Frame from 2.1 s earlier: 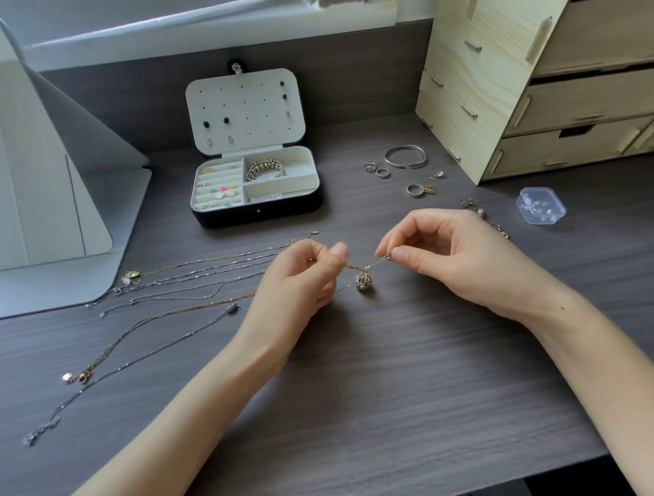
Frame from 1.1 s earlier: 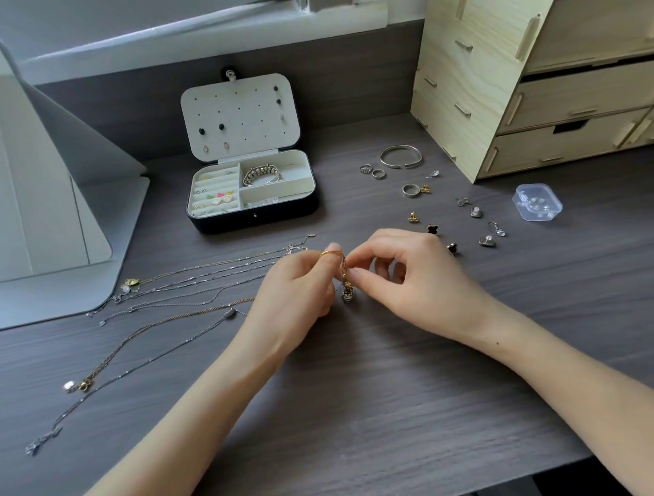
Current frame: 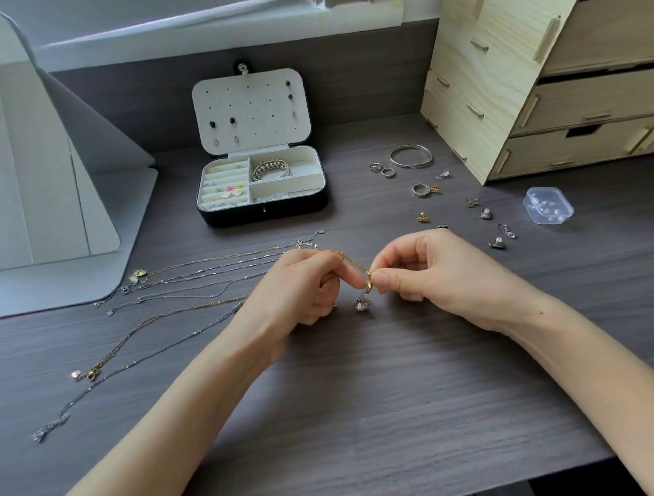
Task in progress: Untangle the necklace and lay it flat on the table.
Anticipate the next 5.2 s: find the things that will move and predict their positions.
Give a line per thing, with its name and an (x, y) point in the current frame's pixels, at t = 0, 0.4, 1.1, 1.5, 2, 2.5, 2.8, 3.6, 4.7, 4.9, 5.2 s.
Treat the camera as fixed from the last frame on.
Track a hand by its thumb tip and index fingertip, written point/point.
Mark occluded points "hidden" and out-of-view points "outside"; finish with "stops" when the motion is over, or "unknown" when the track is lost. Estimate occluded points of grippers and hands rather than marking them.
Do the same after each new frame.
thin silver necklace with round pendant: (362, 303) (359, 303) (350, 304) (343, 301) (396, 323) (389, 333) (389, 335) (389, 335) (363, 327) stops
gold chain necklace: (360, 269) (365, 268) (357, 252) (282, 330) (307, 315) (356, 312) (356, 312) (341, 322) (350, 303) (350, 305) (348, 310)
left hand: (344, 269)/(366, 286) (361, 263)/(371, 286) (341, 251)/(359, 254) (340, 256)/(362, 259) (381, 273)/(404, 274) (360, 252)/(386, 255) (327, 315)/(333, 306) (283, 369)/(295, 352) (263, 342)/(261, 349) (264, 343)/(260, 351) (247, 354)/(258, 353)
right hand: (363, 277)/(367, 282) (372, 271)/(374, 276) (376, 235)/(377, 239) (342, 318)/(349, 304) (424, 316)/(423, 320) (439, 380)/(435, 377) (380, 290)/(376, 274) (388, 220)/(395, 220) (377, 235)/(381, 225) (374, 247)/(377, 244) (378, 261)/(380, 266)

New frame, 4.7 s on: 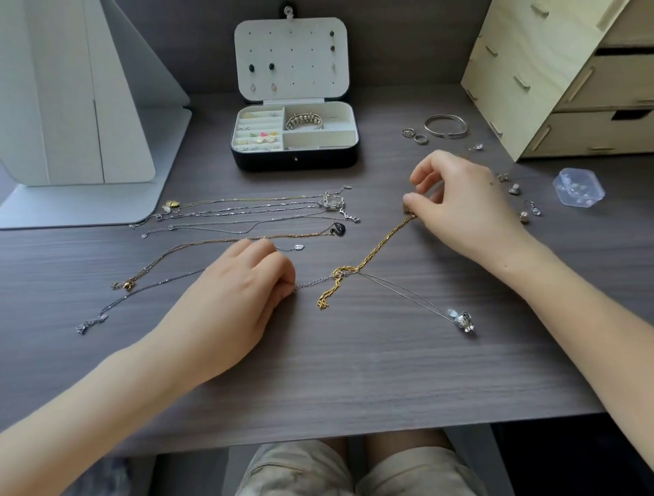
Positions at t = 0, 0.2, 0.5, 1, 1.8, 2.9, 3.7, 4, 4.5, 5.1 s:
thin silver necklace with round pendant: (378, 281) (379, 280) (377, 280) (375, 277) (381, 288) (383, 285) (390, 293) (367, 305) (293, 333) (339, 302)
gold chain necklace: (370, 256) (371, 255) (370, 257) (378, 262) (378, 262) (378, 262) (375, 264) (353, 281) (380, 254) (372, 262)
left hand: (288, 276)/(282, 285) (287, 278)/(281, 287) (268, 290)/(279, 289) (300, 270)/(297, 270) (358, 316)/(347, 321) (355, 322)/(356, 326) (320, 253)/(318, 272) (310, 253)/(319, 270) (331, 232)/(333, 239) (361, 200)/(363, 207)
right hand: (404, 195)/(410, 186) (401, 204)/(405, 201) (405, 217)/(405, 222) (408, 254)/(414, 262) (397, 277)/(405, 275) (427, 296)/(428, 278) (414, 256)/(427, 264) (309, 253)/(320, 255) (284, 353)/(289, 332) (389, 340)/(370, 324)

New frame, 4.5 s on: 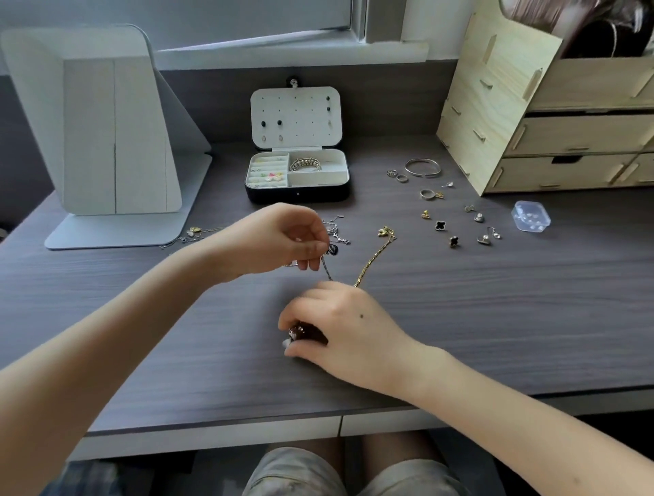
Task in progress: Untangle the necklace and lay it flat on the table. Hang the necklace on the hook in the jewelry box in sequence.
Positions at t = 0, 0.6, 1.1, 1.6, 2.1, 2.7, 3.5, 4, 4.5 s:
thin silver necklace with round pendant: (293, 334) (332, 310) (339, 295) (340, 290) (371, 264) (334, 285) (313, 272) (328, 213) (355, 51)
gold chain necklace: (366, 268) (359, 275) (364, 271) (365, 266) (365, 274) (362, 282) stops
left hand: (325, 248)/(326, 253) (347, 222)/(349, 227) (337, 213)/(340, 218) (344, 222)/(350, 225) (359, 322)/(365, 325) (353, 234)/(349, 240) (324, 195)/(317, 203) (324, 124)/(323, 133) (265, 80)/(274, 85)
right hand: (285, 344)/(290, 328) (370, 331)/(357, 323) (420, 321)/(406, 319) (401, 301)/(406, 303) (383, 210)/(384, 223) (347, 186)/(348, 199) (336, 195)/(327, 216) (323, 74)/(332, 107) outside

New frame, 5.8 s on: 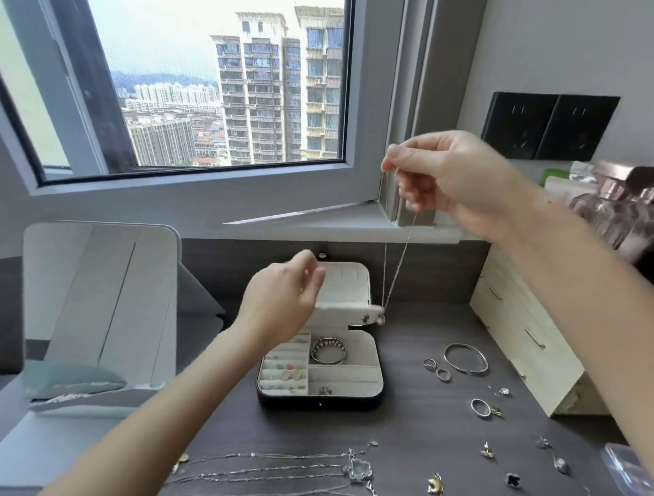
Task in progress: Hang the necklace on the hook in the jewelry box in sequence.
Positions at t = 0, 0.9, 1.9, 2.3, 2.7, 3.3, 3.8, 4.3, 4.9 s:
thin silver necklace with round pendant: (386, 256) (331, 255) (322, 279) (323, 285) stops
gold chain necklace: (436, 485) (436, 485) (436, 485) (436, 485) (436, 485) (436, 485) (436, 485) (436, 485) outside
white earring panel of the jewelry box: (335, 315) (325, 360) stops
left hand: (317, 267)/(310, 279) (316, 296)/(315, 303) (316, 304)/(310, 308) (318, 305)/(313, 309) (318, 304)/(312, 309) (318, 304)/(312, 309) (317, 303)/(314, 305) (319, 362)/(315, 362) outside
right hand: (383, 153)/(380, 173) (319, 162)/(317, 175) (316, 230)/(314, 243) (320, 256)/(321, 257) (321, 273)/(330, 271) (332, 258)/(339, 250) (357, 275)/(352, 259) (370, 429)/(372, 437) outside

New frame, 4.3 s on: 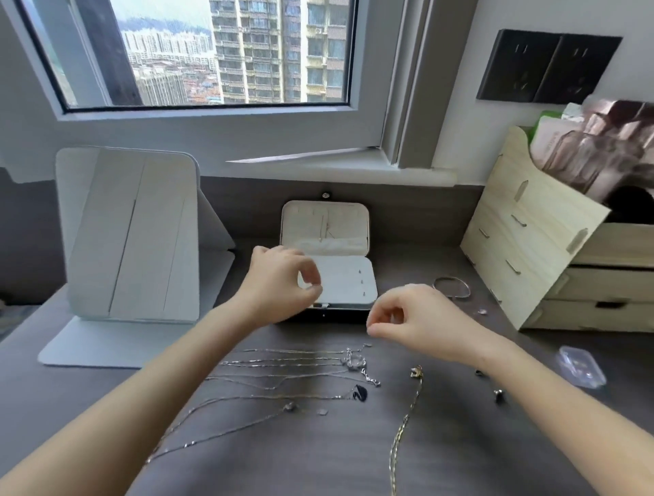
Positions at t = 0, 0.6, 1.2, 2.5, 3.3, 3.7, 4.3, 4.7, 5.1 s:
gold chain necklace: (400, 432) (399, 468) (415, 453) (455, 402) (440, 267) (366, 185) (345, 181) (346, 194) (351, 228)
left hand: (323, 279)/(320, 282) outside outside (488, 369)/(464, 368) (362, 220)/(364, 228) (322, 230)/(335, 229) (339, 234)/(339, 232) (338, 247)/(339, 246) (336, 246)/(339, 246)
right hand: (365, 329)/(367, 334) outside (408, 485)/outside (503, 323)/(505, 345) (449, 139)/(440, 176) (372, 63)/(367, 93) (346, 98)/(342, 118) (347, 140)/(344, 157) (339, 195)/(341, 204)

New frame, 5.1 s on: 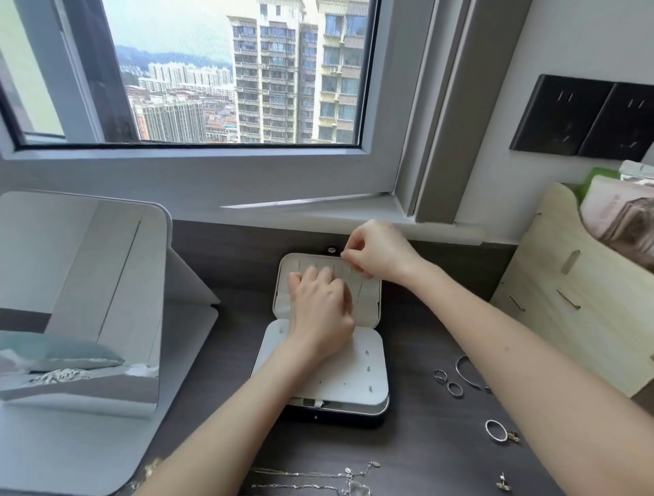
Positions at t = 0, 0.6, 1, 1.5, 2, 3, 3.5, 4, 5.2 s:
left hand: (339, 310)/(342, 309) (340, 310)/(341, 308) (339, 310)/(341, 309) (341, 308)/(344, 311) (315, 319)/(319, 324) outside outside outside outside
right hand: (345, 250)/(347, 260) (341, 251)/(359, 247) (352, 258)/(363, 250) (352, 269)/(368, 260) (345, 397)/(347, 400) outside outside outside outside

